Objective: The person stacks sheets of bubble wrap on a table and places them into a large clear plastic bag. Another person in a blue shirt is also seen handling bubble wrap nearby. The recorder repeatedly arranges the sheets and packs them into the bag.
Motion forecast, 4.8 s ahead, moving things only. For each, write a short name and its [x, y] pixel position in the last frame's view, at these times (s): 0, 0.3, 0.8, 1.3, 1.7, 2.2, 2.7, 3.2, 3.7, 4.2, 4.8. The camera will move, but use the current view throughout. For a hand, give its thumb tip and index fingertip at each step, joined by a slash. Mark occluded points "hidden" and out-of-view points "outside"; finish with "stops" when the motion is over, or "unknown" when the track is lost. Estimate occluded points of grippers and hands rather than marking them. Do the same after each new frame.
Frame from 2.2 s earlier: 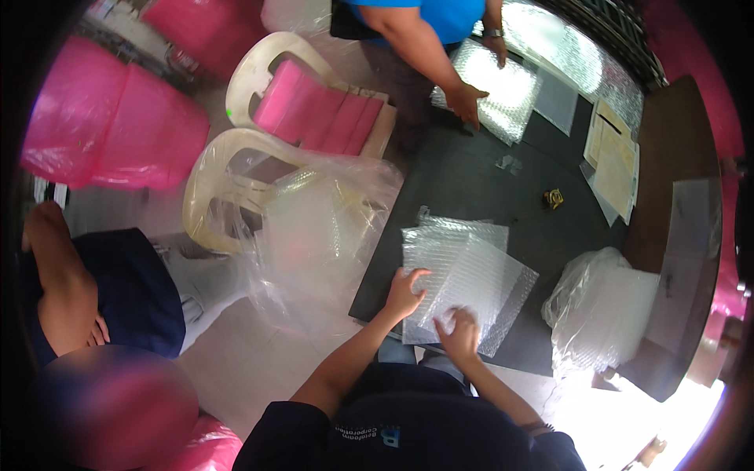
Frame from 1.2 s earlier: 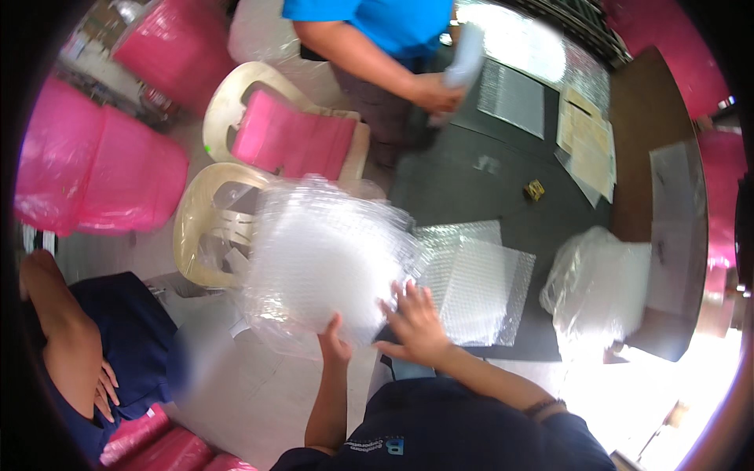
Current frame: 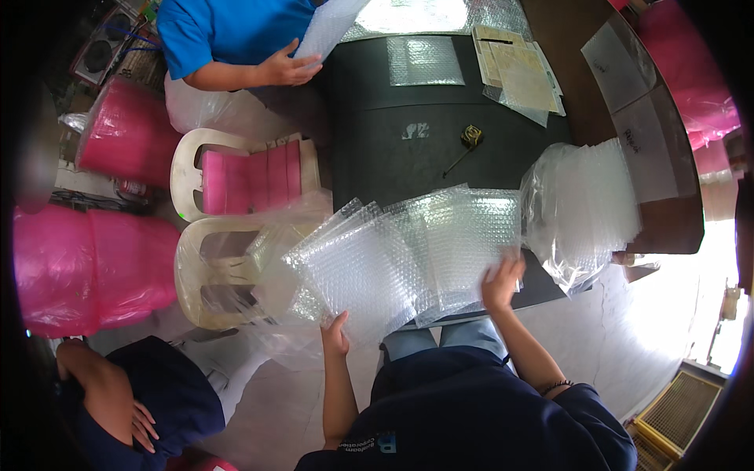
stack of bubble wrap sheets: [459, 250] [474, 244] [474, 244] [474, 244] [474, 244] [455, 253] [462, 252] [482, 242] [443, 259] [462, 259] [458, 259]
bunch of bubble wrap sheets: [357, 271] [358, 282] [393, 270] [390, 254] [374, 263] [339, 262] [315, 245] hidden hidden hidden hidden
left hand: [344, 325]/[338, 308] [322, 327]/[330, 311] [357, 296]/[359, 291] [365, 312]/[364, 288] [353, 302]/[351, 294] [313, 304]/[318, 297] [277, 285]/[283, 275] [472, 314]/[475, 283] [425, 262]/[407, 248] [422, 299]/[415, 263] [424, 296]/[412, 264]
right hand: [488, 270]/[501, 252] [399, 288]/[404, 269] [494, 245]/[489, 233] [385, 310]/[406, 263] [418, 292]/[418, 262] [473, 265]/[496, 244] [511, 253]/[515, 249] [517, 244]/[513, 222] [473, 252]/[499, 233] [539, 239]/[516, 226] [525, 292]/[531, 267]

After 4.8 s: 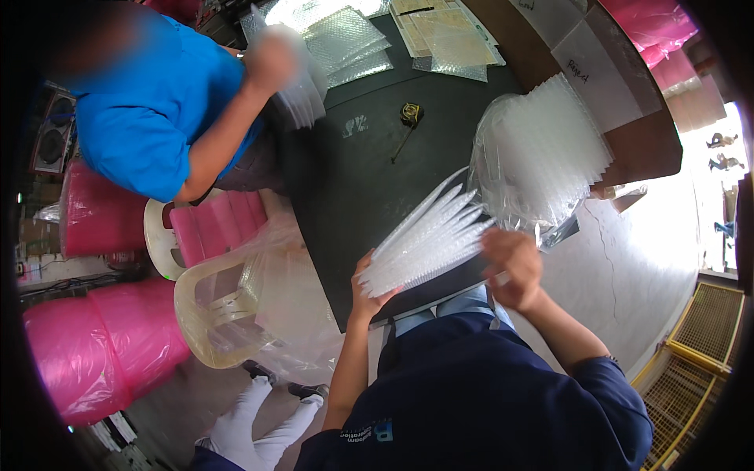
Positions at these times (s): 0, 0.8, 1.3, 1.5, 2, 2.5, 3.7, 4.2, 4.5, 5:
stack of bubble wrap sheets: [424, 241] [430, 251] [430, 251] [428, 252] [446, 245] [431, 212] [425, 229] [566, 190] [563, 170] [516, 148]
large clear plastic bag of bubble wrap: [537, 159] [537, 159] [537, 159] [537, 159] [537, 159] [537, 159] [537, 159] [537, 159] [523, 149] [535, 155]
left hand: [399, 287]/[380, 259] [404, 295]/[383, 260] [405, 292]/[385, 259] [407, 291]/[384, 259] [415, 288]/[391, 254] [404, 248]/[385, 224] [394, 282]/[386, 263] [509, 181]/[509, 182] [501, 209]/[485, 185] [527, 248]/[526, 230]
right hand: [486, 263]/[485, 237] [435, 311]/[431, 276] [427, 311]/[425, 267] [418, 309]/[416, 260] [483, 199]/[492, 177] [524, 218]/[531, 155] [484, 246]/[469, 176] [596, 181]/[610, 137] [575, 179]/[578, 138] [521, 122]/[529, 93]

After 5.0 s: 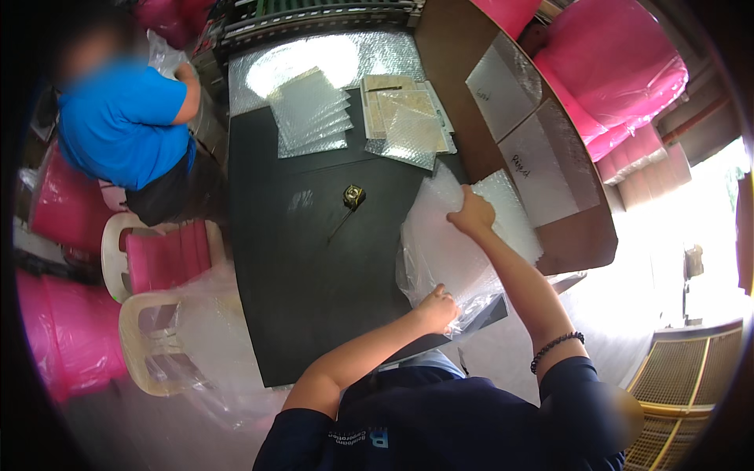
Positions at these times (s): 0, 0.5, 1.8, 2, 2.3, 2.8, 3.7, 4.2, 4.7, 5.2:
stack of bubble wrap sheets: [445, 241] [437, 256] hidden hidden hidden hidden hidden hidden hidden hidden
large clear plastic bag of bubble wrap: [465, 247] [456, 252] [445, 244] [447, 242] [421, 258] [414, 262] [419, 268] [435, 258] [444, 263] [460, 251]
left hand: [446, 333]/[447, 317] [442, 273]/[428, 263] [427, 276]/[414, 267] [410, 271]/[405, 264] [338, 285]/[332, 279] [384, 264]/[377, 246] [451, 281]/[444, 252] [373, 249]/[369, 253] [376, 261]/[365, 261] [360, 277]/[347, 270]
right hand: [454, 217]/[467, 188] [453, 263]/[481, 218] [446, 241]/[438, 212] [457, 244]/[452, 218] [494, 237]/[490, 233] [480, 255]/[483, 257] [492, 261]/[489, 270] [484, 252]/[480, 254] [517, 245]/[516, 243] [549, 217]/[541, 221]

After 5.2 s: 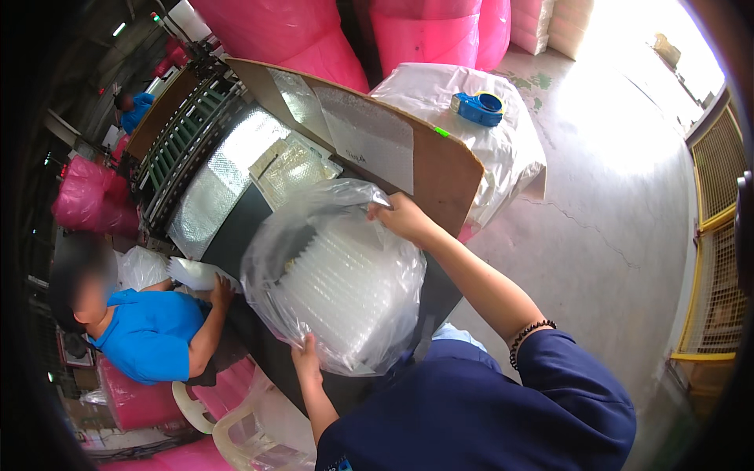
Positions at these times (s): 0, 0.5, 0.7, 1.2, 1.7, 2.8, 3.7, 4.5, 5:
large clear plastic bag of bubble wrap: [336, 277] [341, 250] [346, 245] [405, 223] [400, 230] [368, 245] [371, 246] [370, 252] [368, 253]
left hand: [297, 337]/[294, 335] [308, 326]/[312, 327] [298, 328]/[310, 323] [350, 310]/[344, 313] [334, 332]/[336, 338] [335, 300]/[327, 306] [349, 287]/[336, 288] [349, 300]/[348, 302] [350, 300]/[341, 305]
right hand: [356, 204]/[360, 209] [367, 170]/[369, 161] [323, 313]/[315, 304] [374, 301]/[362, 297] [361, 286]/[353, 272] [367, 285]/[350, 257] [368, 279]/[371, 279] [359, 288]/[366, 280] [358, 299]/[361, 283]

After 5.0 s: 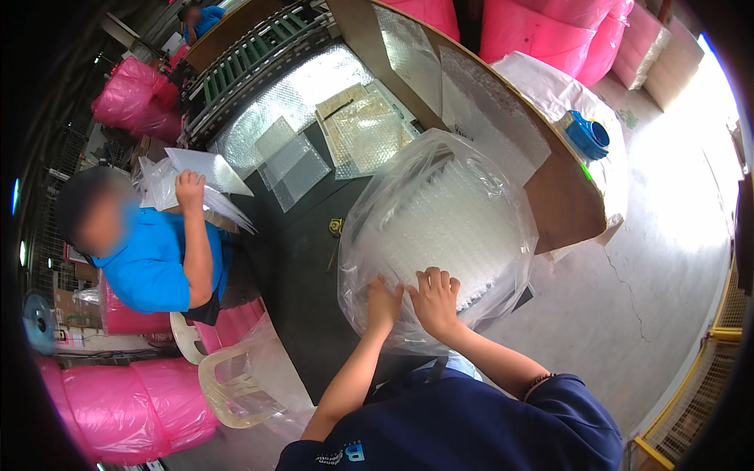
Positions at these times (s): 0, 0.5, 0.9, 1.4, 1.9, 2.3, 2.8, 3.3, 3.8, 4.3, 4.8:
large clear plastic bag of bubble wrap: [438, 241] [436, 240] [438, 242] [439, 242] [445, 242] [453, 241] [455, 243] [468, 230] stops
left hand: [399, 283]/[386, 283] [392, 282]/[380, 278] [393, 270]/[380, 275] [391, 273]/[382, 273] [390, 266]/[388, 265] [399, 262]/[396, 269] [385, 270]/[396, 282] [403, 261]/[416, 267] [289, 364]/[295, 354] [330, 394]/[328, 387] [309, 360]/[313, 350]
right hand: [413, 290]/[422, 273] [413, 290]/[420, 281] [411, 293]/[415, 285] [433, 278]/[428, 258] [424, 263]/[430, 264] [464, 227]/[472, 217] [470, 221]/[472, 219] [468, 221]/[476, 219] [472, 268]/[487, 248] [338, 365]/[327, 350] [353, 365]/[343, 349]

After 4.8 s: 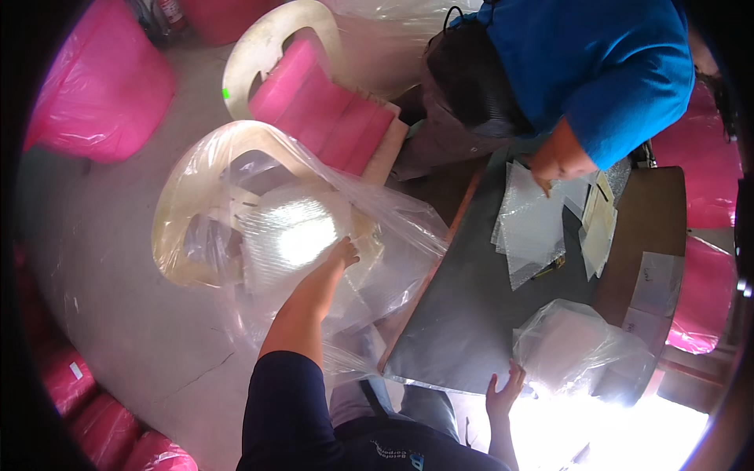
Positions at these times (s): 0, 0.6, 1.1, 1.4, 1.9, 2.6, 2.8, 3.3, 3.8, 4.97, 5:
second bunch of bubble wrap sheets: [297, 241] [302, 256] [327, 241] [349, 273] [454, 327] [462, 324] [470, 333] [502, 352] [459, 331] [450, 372] [449, 371]
single bubble wrap sheet: hidden hidden hidden hidden hidden hidden hidden [546, 384] [566, 352] [428, 377] [428, 377]
left hand: [339, 263]/[352, 257] [303, 297]/[310, 290] [287, 289]/[293, 273] [282, 338]/[253, 295] [427, 363]/[403, 333] [436, 336]/[421, 318] [481, 317]/[501, 298] [503, 318]/[514, 305] [408, 347]/[420, 343] [406, 377]/[408, 350] [406, 374]/[408, 350]
right hand: [498, 378]/[513, 363] [483, 385]/[499, 371] [495, 306]/[528, 295] [492, 280]/[529, 284] [489, 316]/[491, 311] [464, 335]/[486, 301] [464, 332]/[481, 308] [545, 396]/[550, 385] [560, 371]/[569, 362] [494, 324]/[496, 308] [492, 325]/[493, 309]

